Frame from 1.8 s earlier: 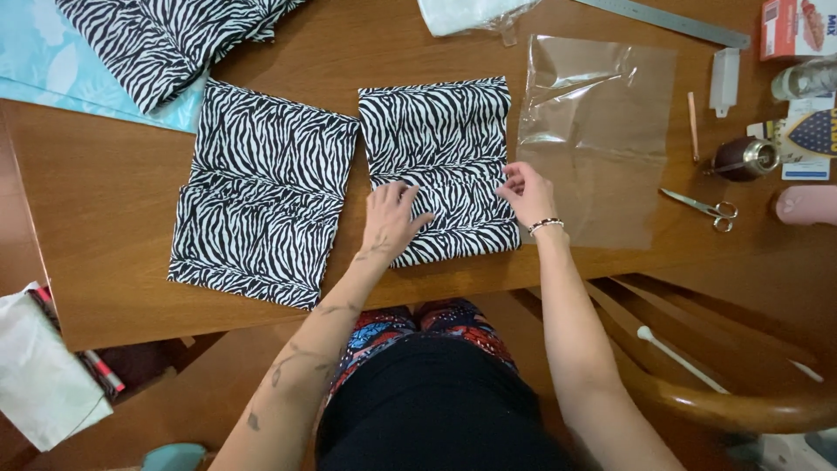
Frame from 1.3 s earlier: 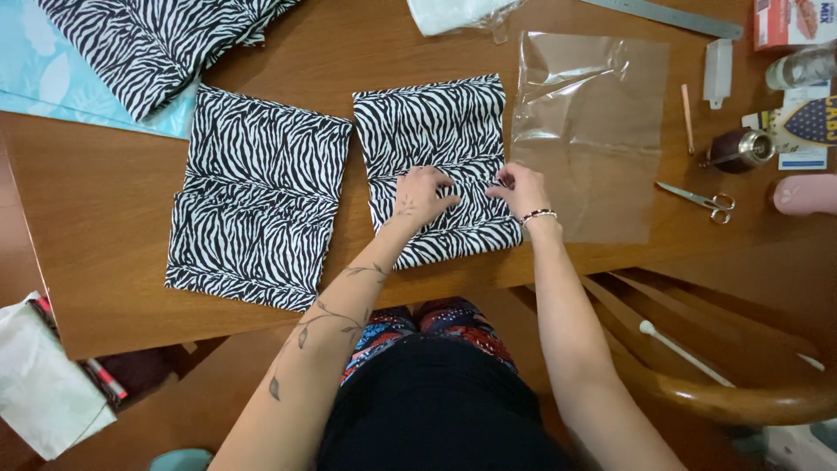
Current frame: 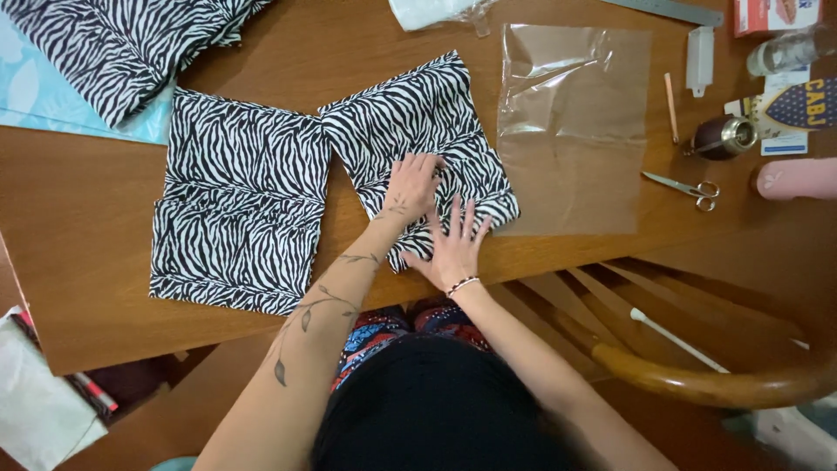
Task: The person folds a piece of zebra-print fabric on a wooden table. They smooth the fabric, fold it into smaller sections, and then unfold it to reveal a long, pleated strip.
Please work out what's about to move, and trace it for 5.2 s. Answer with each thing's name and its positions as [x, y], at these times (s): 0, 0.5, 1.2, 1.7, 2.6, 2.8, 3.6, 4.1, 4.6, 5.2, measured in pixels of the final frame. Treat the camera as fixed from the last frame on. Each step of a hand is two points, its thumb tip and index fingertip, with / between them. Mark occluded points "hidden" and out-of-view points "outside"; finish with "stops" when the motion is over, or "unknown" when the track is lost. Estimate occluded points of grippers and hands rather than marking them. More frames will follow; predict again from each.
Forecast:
folded zebra-print fabric: [421, 160] [421, 161] [426, 152] [427, 152] [424, 146] [424, 148] [418, 156] [415, 158] [418, 161] [429, 187]
left hand: [441, 181]/[445, 166] [432, 154]/[412, 97] [456, 94]/[453, 43] [407, 140]/[371, 87] [345, 85]/[345, 70] [352, 95]/[342, 71] [378, 198]/[348, 178] [381, 221]/[362, 210] [363, 204]/[361, 205] [400, 245]/[381, 230]
right hand: [399, 257]/[428, 207] [398, 266]/[423, 205] [396, 256]/[424, 196] [392, 254]/[426, 195] [427, 206]/[417, 155] [448, 216]/[436, 212] [450, 222]/[439, 214] [425, 196]/[421, 167] [432, 216]/[425, 193] [437, 279]/[432, 268]

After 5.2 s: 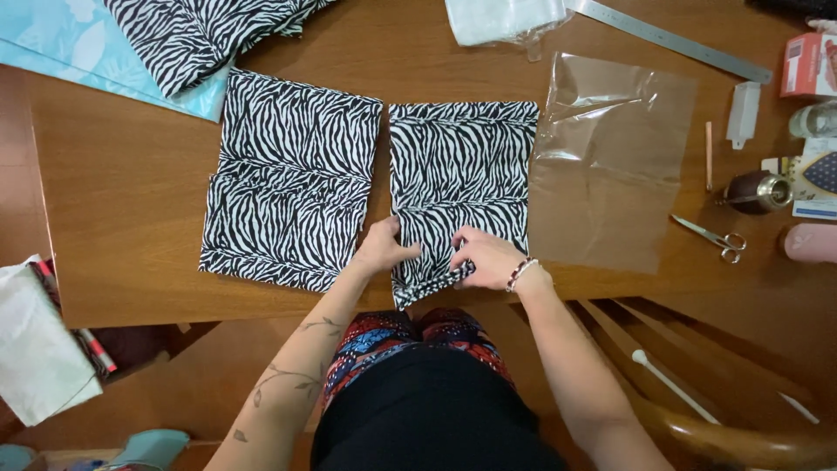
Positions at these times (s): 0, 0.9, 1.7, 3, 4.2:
folded zebra-print fabric: [459, 198] [456, 195] [464, 184] [467, 136] [462, 139]
left hand: [421, 250]/[403, 233] [398, 244]/[390, 206] [492, 161]/[484, 99] [462, 150]/[455, 111] [403, 164]/[402, 161]
right hand: [454, 289]/[450, 278] [444, 228]/[447, 211] [445, 214]/[456, 184] [469, 173]/[490, 142] [510, 180]/[521, 174]

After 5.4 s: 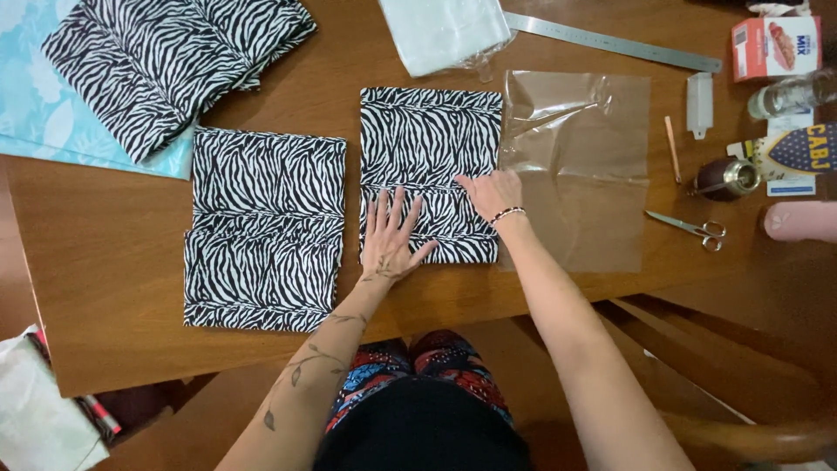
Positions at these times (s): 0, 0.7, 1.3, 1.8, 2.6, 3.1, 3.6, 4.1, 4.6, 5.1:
folded zebra-print fabric: [264, 229] [264, 229] [264, 229] [287, 209] [298, 204] [286, 205] [259, 220] [265, 236] [277, 243] [277, 239]
left hand: [439, 242]/[420, 196] [407, 228]/[372, 188] [305, 281]/[256, 253] [318, 274]/[264, 251] [237, 213]/[227, 200] [228, 223]/[230, 216] [163, 225]/[172, 208] [168, 293]/[167, 291] [214, 296]/[215, 297] [214, 290]/[210, 296]
right hand: [456, 179]/[478, 196] [440, 226]/[452, 189] [440, 222]/[448, 190] [333, 250]/[331, 217] [312, 240]/[324, 213] [313, 223]/[319, 205] [370, 257]/[369, 259] [348, 237]/[350, 239] [329, 211]/[336, 211] [347, 223]/[354, 220]

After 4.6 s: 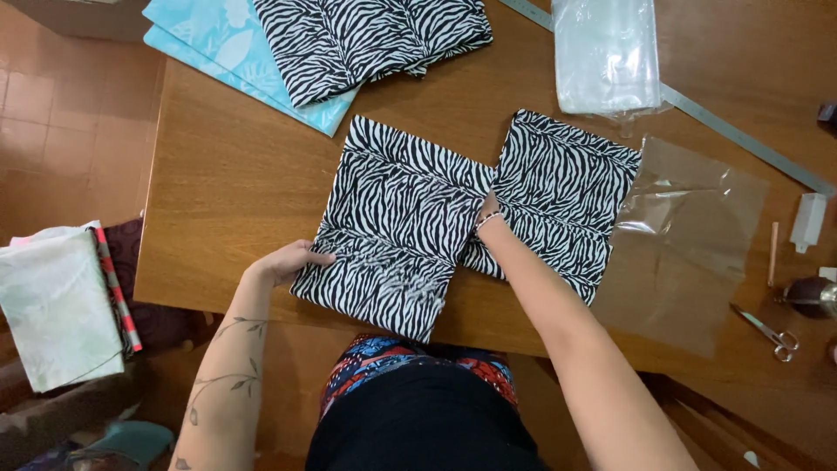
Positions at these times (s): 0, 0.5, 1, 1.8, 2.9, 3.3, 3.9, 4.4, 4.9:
folded zebra-print fabric: [394, 228] [389, 224] [389, 227] [403, 215] [415, 211] [413, 213] [412, 218] stops
left hand: [341, 260]/[338, 260] [339, 253]/[330, 258] [340, 260]/[327, 264] [355, 269]/[335, 262] [490, 152]/[486, 113] [487, 170]/[485, 131] [481, 165]/[486, 144] [470, 160]/[478, 134] [421, 303]/[415, 258]
right hand: [452, 214]/[458, 216] [452, 229]/[459, 229] [466, 235]/[458, 221] [492, 250]/[501, 220] [446, 280]/[448, 261] [486, 213]/[491, 196] [491, 165]/[510, 134] [484, 165]/[490, 137] [474, 298]/[474, 289]

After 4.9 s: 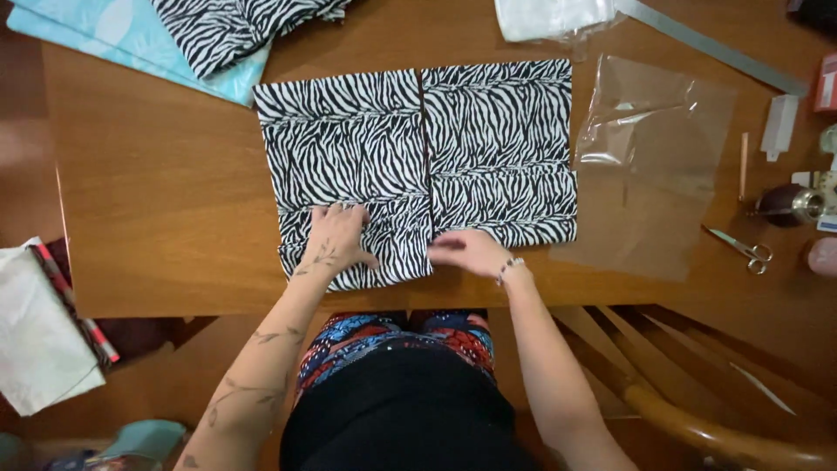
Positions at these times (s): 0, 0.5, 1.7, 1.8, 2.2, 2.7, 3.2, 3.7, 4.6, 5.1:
folded zebra-print fabric: [347, 181] [350, 192] [349, 167] [348, 169] [344, 176] [340, 184] [337, 186] [357, 207] [358, 216] [355, 220]
left hand: [379, 270]/[366, 224] [366, 321]/[374, 315] [292, 244]/[290, 258] [293, 236]/[293, 240] [300, 254]/[292, 256] [303, 278]/[286, 261] [271, 172]/[263, 171] [295, 162]/[291, 152] [325, 250]/[309, 247] [325, 205]/[285, 166]
right hand: [428, 257]/[430, 247] [430, 269]/[410, 261] [418, 233]/[431, 227] [414, 226]/[429, 222] [419, 228]/[433, 238] [418, 250]/[437, 254] [409, 256]/[418, 232] [419, 287]/[400, 285] [376, 303]/[370, 296] [351, 276]/[337, 242]

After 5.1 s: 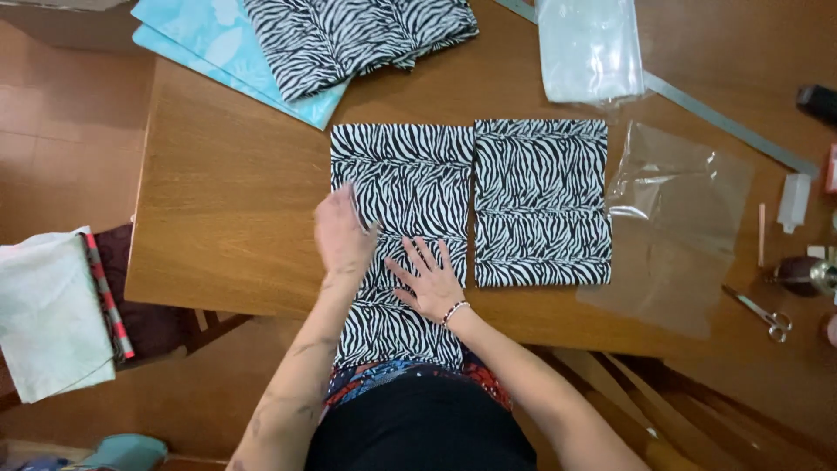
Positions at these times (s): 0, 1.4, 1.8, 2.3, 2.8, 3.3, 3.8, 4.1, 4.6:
left hand: [376, 222]/[351, 182] [362, 143]/[333, 105] [466, 157]/[442, 111] [471, 167]/[480, 130] [464, 166]/[461, 116] [461, 161]/[458, 118] [457, 159]/[468, 136] [416, 198]/[425, 169] [312, 337]/[351, 288]
right hand: [390, 290]/[382, 257] [392, 286]/[383, 253] [392, 287]/[385, 255] [393, 289]/[390, 260] [462, 184]/[472, 169] [457, 145]/[465, 143] [453, 181]/[457, 156] [422, 202]/[441, 166] [472, 348]/[432, 310]

